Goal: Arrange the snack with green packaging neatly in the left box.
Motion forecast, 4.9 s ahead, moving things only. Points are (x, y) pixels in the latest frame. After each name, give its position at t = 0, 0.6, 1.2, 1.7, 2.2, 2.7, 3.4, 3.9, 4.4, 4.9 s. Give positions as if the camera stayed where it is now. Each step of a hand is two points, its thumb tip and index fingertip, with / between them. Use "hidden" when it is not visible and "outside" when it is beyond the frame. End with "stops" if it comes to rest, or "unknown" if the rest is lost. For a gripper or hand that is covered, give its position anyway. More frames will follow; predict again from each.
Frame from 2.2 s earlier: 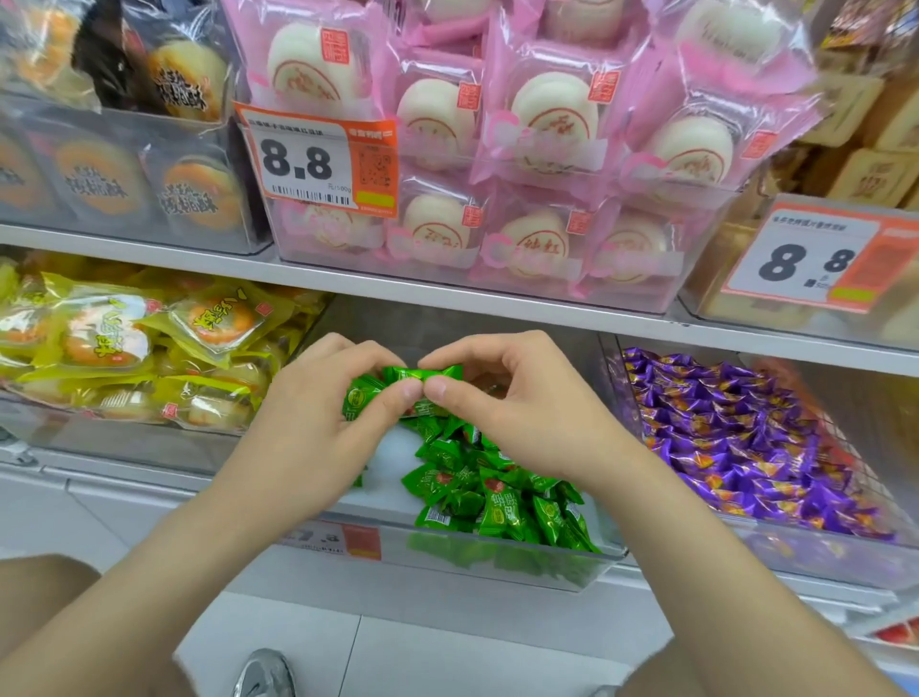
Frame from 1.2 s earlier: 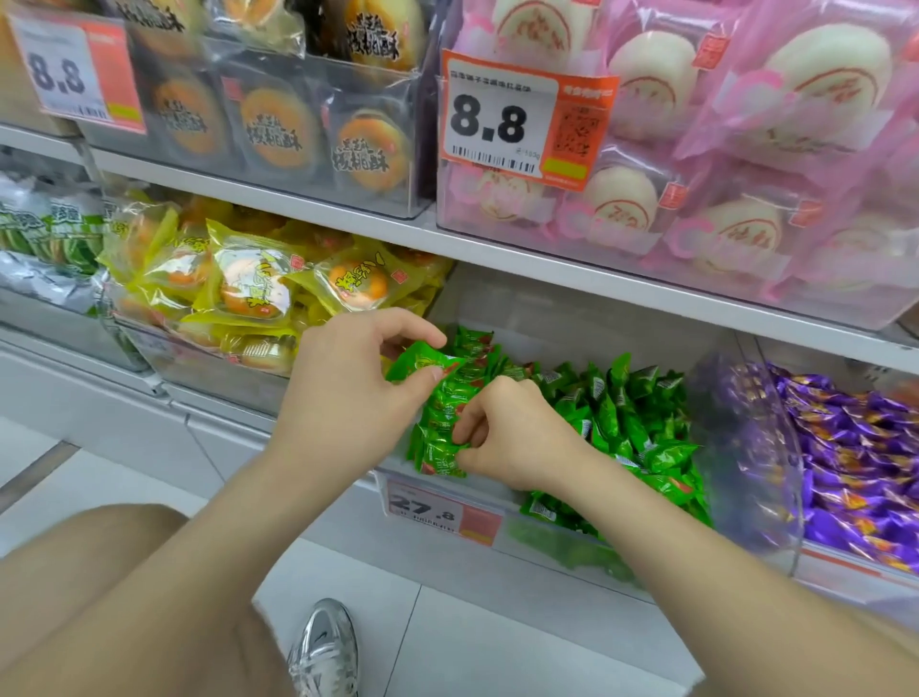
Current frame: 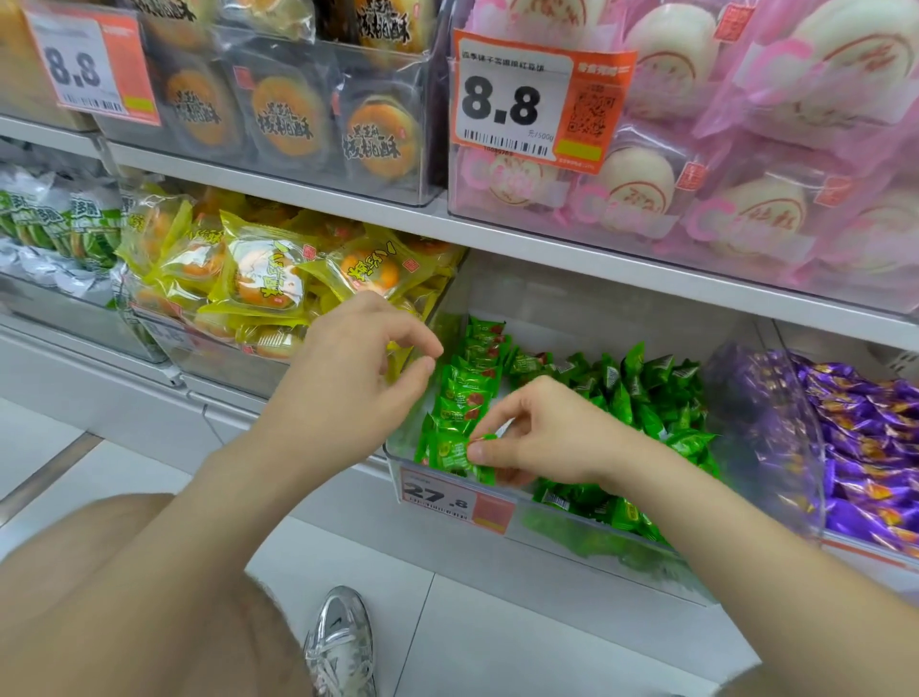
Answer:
green snack packet: (461, 454) (438, 446) (444, 452) hidden hidden hidden hidden hidden hidden hidden
green snack packet: hidden hidden (539, 465) (534, 456) (549, 406) (500, 415) (434, 460) (437, 462) stops
left hand: (430, 361)/(440, 354) (439, 370)/(450, 366) (437, 376)/(453, 367) (515, 450)/(510, 457) (553, 444)/(544, 394) (513, 431)/(501, 394) (449, 384)/(458, 372) (452, 391)/(460, 380) (451, 382)/(462, 375) (434, 376)/(454, 364)
right hand: (470, 454)/(477, 449) (441, 465)/(450, 452) (498, 420)/(497, 422) (553, 483)/(558, 482) (573, 392)/(549, 379) (502, 432)/(492, 428) (445, 476)/(439, 461) (466, 476)/(456, 460) (477, 437)/(495, 429) (497, 434)/(493, 427)

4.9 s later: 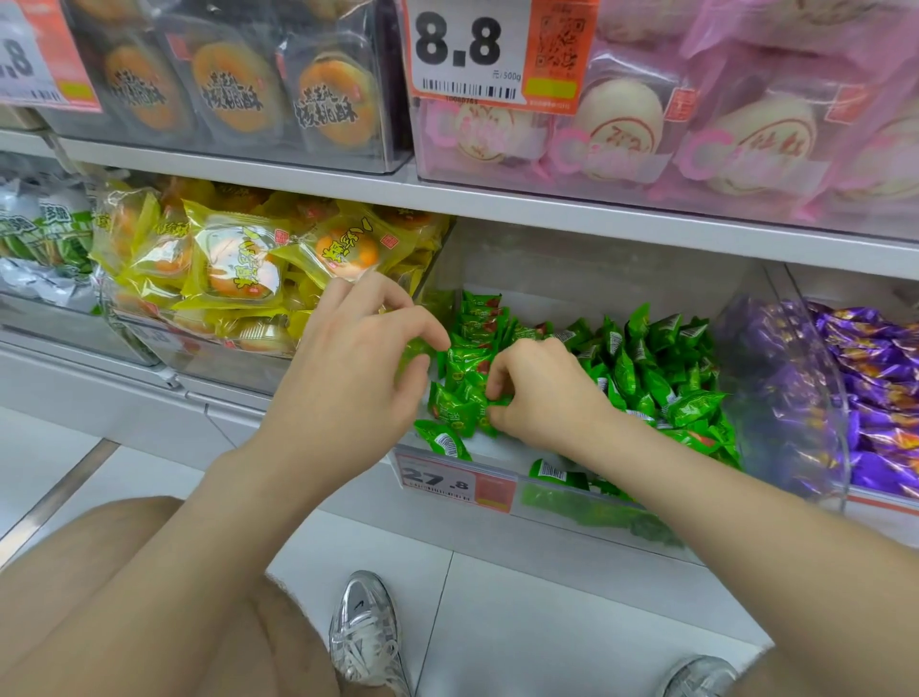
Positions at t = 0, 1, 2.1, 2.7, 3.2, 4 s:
green snack packet: (442, 440) (442, 440) (463, 443) (453, 442) (444, 442) (438, 444)
left hand: (421, 356)/(442, 342) (424, 357)/(442, 347) (438, 407)/(460, 406) (466, 430)/(439, 455) (417, 392)/(443, 378) (424, 381)/(453, 379)
right hand: (497, 411)/(493, 404) (480, 400)/(469, 384) (490, 413)/(487, 382) (476, 419)/(469, 389) (467, 428)/(484, 390) (462, 456)/(455, 442)

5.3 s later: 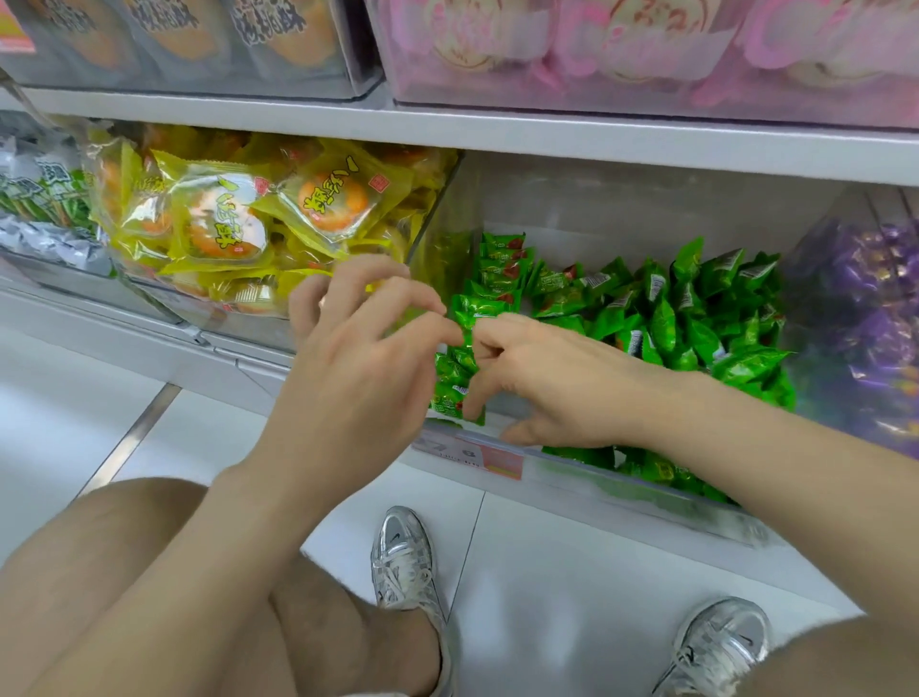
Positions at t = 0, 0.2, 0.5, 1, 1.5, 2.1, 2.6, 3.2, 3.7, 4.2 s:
left hand: (417, 343)/(449, 343) (430, 335)/(463, 341) (410, 313)/(448, 316) (419, 312)/(452, 319) (393, 325)/(432, 323) (395, 323)/(435, 328) (415, 389)/(437, 363) (483, 367)/(488, 346) (443, 351)/(482, 342) (449, 344)/(474, 332)
right hand: (494, 448)/(461, 411) (467, 441)/(442, 406) (454, 428)/(468, 408) (544, 346)/(557, 331) (499, 363)/(499, 365) (496, 353)/(526, 369) (497, 367)/(503, 368) (510, 371)/(494, 378) (490, 432)/(502, 373) (491, 416)/(495, 360)

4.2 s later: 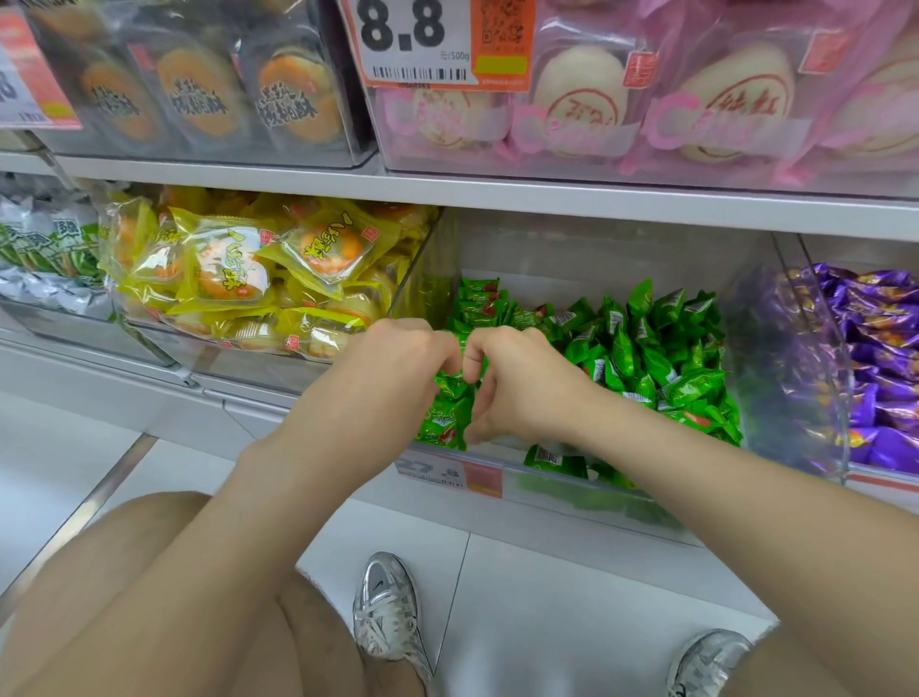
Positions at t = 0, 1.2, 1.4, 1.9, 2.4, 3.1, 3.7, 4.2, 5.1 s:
green snack packet: hidden (551, 325) (551, 325) (546, 311) (546, 313) (573, 293) (536, 293) (522, 296) (546, 317)
left hand: (433, 372)/(455, 361) (577, 383)/(614, 328) (557, 388)/(603, 346) (516, 333)/(517, 323) (539, 286)/(534, 297) (556, 356)/(507, 343) (498, 385)/(503, 347) (511, 398)/(504, 356) (503, 339)/(532, 288)
right hand: (473, 440)/(475, 387) (607, 314)/(591, 304) (571, 306)/(552, 312) (538, 316)/(532, 294) (549, 312)/(548, 298) (595, 288)/(586, 282) (564, 285)/(558, 281) (543, 294)/(553, 279) (562, 322)/(552, 282)

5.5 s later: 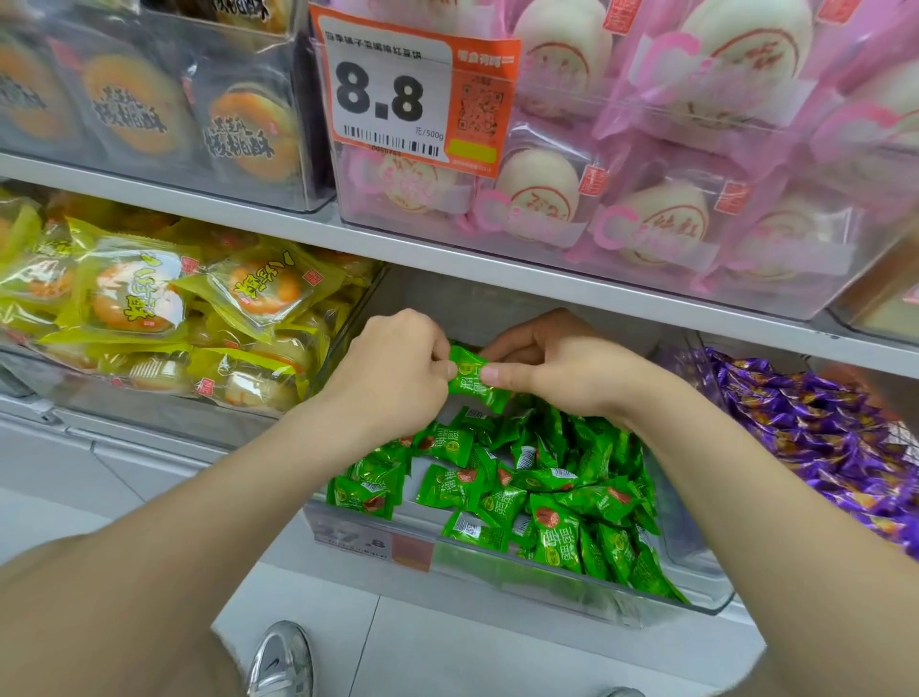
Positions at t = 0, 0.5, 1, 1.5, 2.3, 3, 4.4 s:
green snack packet: (478, 378) (460, 363) (451, 358) (449, 357) (466, 357) stops
green snack packet: (484, 427) (484, 427) (484, 427) (484, 427) (485, 407) (476, 384) (475, 381)
left hand: (446, 360)/(443, 370) (410, 430)/(424, 427) (426, 423)/(432, 416) (426, 435)/(423, 410) (460, 428)/(448, 414) (463, 363)/(462, 367) (437, 390)/(450, 382)
right hand: (479, 377)/(481, 365) (483, 370)/(483, 355) (483, 363)/(469, 358) (479, 365)/(474, 357) (492, 412)/(493, 387) (494, 377)/(490, 364) (501, 396)/(481, 388)

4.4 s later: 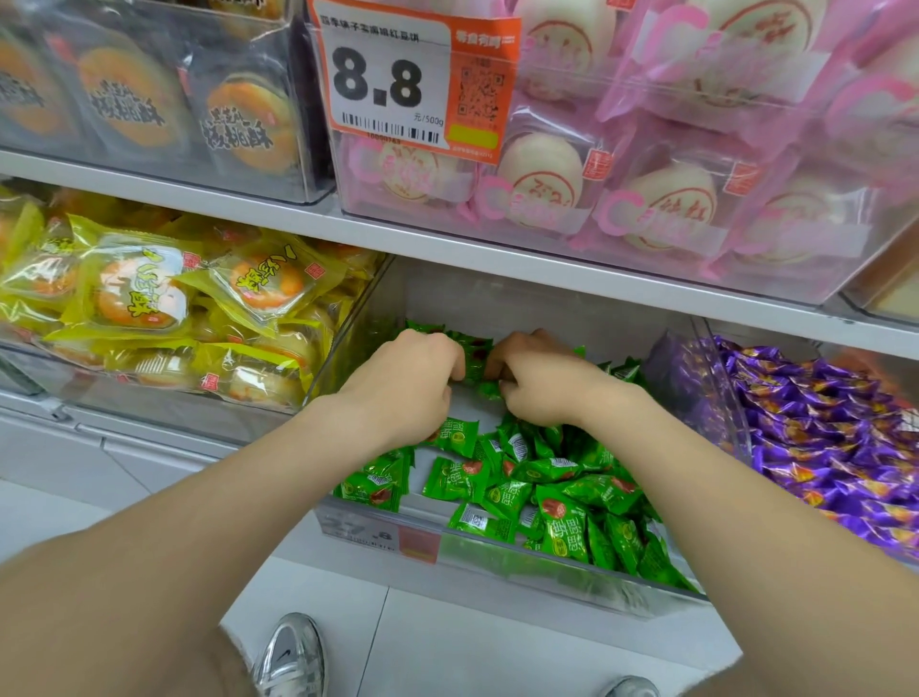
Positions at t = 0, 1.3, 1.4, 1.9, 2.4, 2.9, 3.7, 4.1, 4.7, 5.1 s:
green snack packet: (480, 372) (463, 381) (464, 382) (470, 370) (470, 370) (470, 370) (470, 370) hidden hidden hidden
green snack packet: (454, 437) (454, 437) (454, 437) (464, 441) (476, 385) (472, 399) (469, 391) hidden hidden hidden
green snack packet: (455, 479) (455, 479) (455, 479) (455, 479) (455, 479) (455, 479) (471, 475) (474, 414) (466, 396) (448, 400)
left hand: (442, 382)/(455, 374) (448, 417)/(447, 398) (448, 421)/(449, 401) (463, 447)/(459, 412) (466, 393)/(464, 365) (458, 410)/(441, 363) (468, 508)/(474, 457) (481, 435)/(472, 398) (423, 406)/(443, 357) (427, 426)/(433, 391)
right hand: (506, 388)/(486, 380) (476, 382)/(481, 364) (477, 381)/(484, 364) (516, 363)/(504, 366) (487, 380)/(486, 372) (483, 398)/(492, 384) (514, 386)/(528, 379) (491, 389)/(499, 394) (479, 396)/(487, 383) (460, 411)/(473, 393)

